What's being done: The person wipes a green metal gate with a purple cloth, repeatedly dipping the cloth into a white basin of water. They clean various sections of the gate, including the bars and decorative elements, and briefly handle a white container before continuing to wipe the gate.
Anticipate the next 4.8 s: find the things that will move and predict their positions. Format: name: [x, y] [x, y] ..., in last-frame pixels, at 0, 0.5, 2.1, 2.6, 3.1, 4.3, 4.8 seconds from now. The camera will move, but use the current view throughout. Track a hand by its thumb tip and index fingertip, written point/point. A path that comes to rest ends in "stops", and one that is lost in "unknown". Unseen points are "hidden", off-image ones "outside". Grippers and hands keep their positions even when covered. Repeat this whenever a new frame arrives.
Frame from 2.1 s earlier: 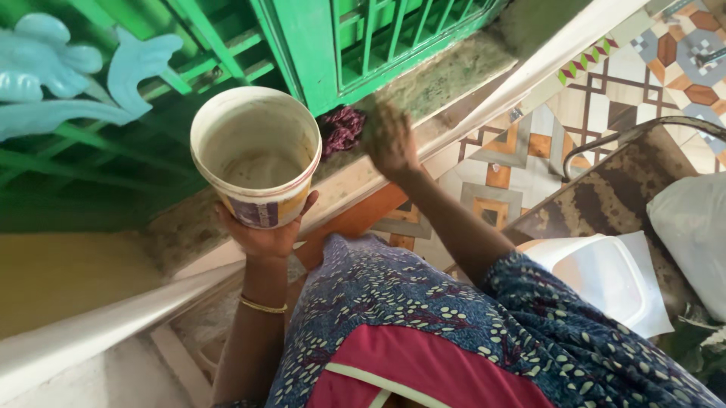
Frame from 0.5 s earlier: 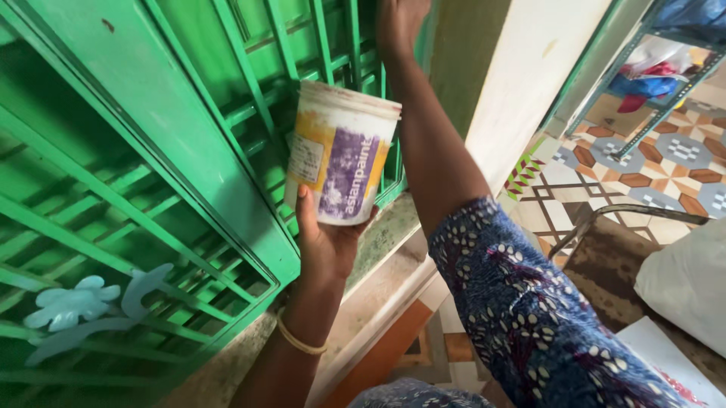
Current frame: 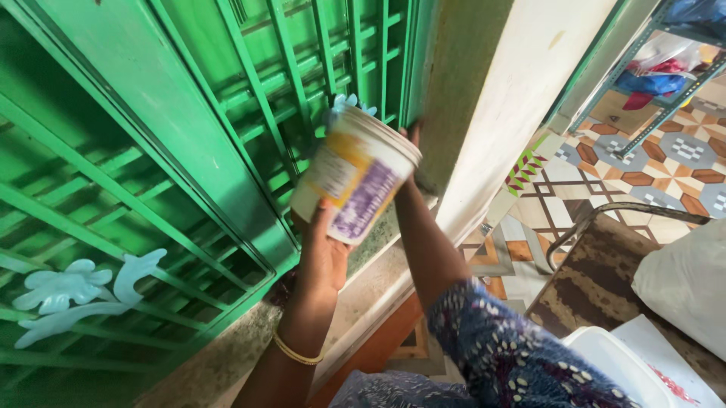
white paint tub with purple and yellow label: [355, 176] [351, 165] [314, 214] [312, 219] [328, 208] [238, 273] [233, 263]
left hand: [323, 205]/[326, 184] [303, 198]/[337, 178] [264, 244]/[305, 221] [260, 249]/[306, 227] [277, 240]/[317, 219] [166, 344]/[202, 287] [196, 313]/[220, 276]
right hand: [401, 132]/[421, 119] [449, 53]/[470, 38] outside unknown

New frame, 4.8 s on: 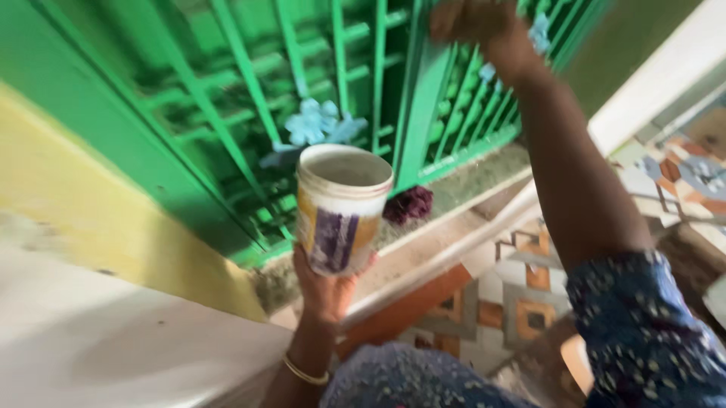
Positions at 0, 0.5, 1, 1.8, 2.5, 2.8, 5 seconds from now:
white paint tub with purple and yellow label: [341, 210] [422, 297] [344, 133] [390, 236] [579, 289] outside hidden
left hand: [308, 244]/[326, 218] [380, 302]/[374, 286] [256, 155]/[227, 121] [283, 209]/[260, 198] [332, 227]/[304, 212] [347, 205]/[324, 191] outside
right hand: [493, 27]/[447, 36] [449, 295]/[448, 285] [313, 37]/[325, 34] [380, 227]/[367, 205] [605, 288]/[607, 277] outside outside

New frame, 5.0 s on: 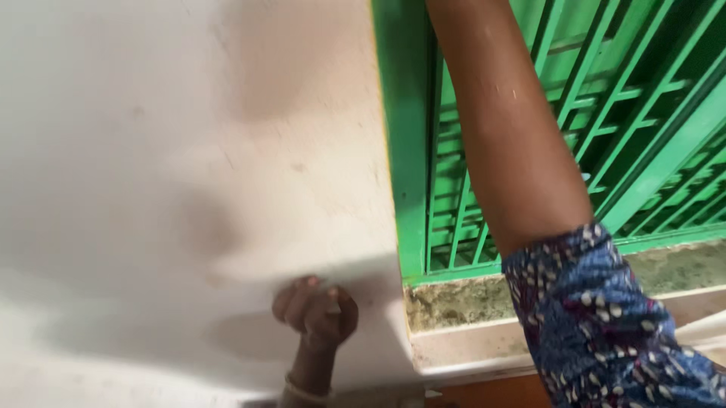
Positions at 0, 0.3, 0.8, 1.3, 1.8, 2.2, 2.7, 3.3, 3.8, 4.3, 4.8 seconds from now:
purple cloth: hidden hidden [474, 70] [446, 144] [439, 150] [450, 145] [463, 152] [481, 169] [519, 169] [522, 185] [507, 200]
left hand: [333, 289]/[327, 291] [352, 298]/[350, 303] [361, 293]/[359, 295] [350, 288]/[337, 290] [345, 287]/[334, 292] [342, 285]/[332, 289] [410, 318]/[407, 331] [468, 190]/[446, 156] [474, 195]/[454, 156] [474, 196]/[457, 157] [480, 200]/[467, 162]

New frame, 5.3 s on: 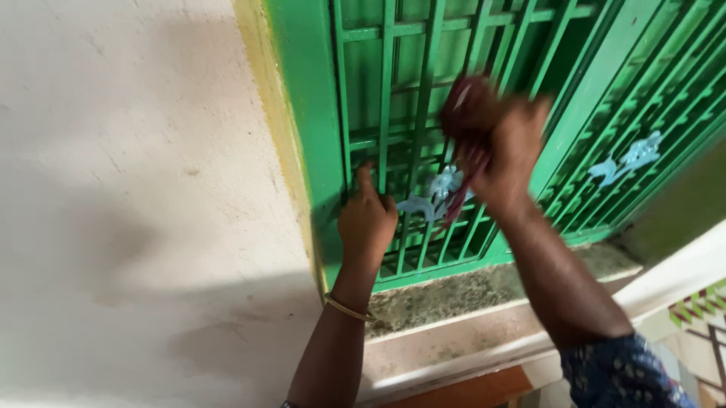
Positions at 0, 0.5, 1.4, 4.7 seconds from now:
purple cloth: [467, 122] outside [373, 14] hidden
left hand: [385, 197]/[368, 163] [343, 178]/[330, 156] [352, 121]/[334, 116] outside
right hand: [464, 127]/[475, 114] outside [383, 54]/outside unknown

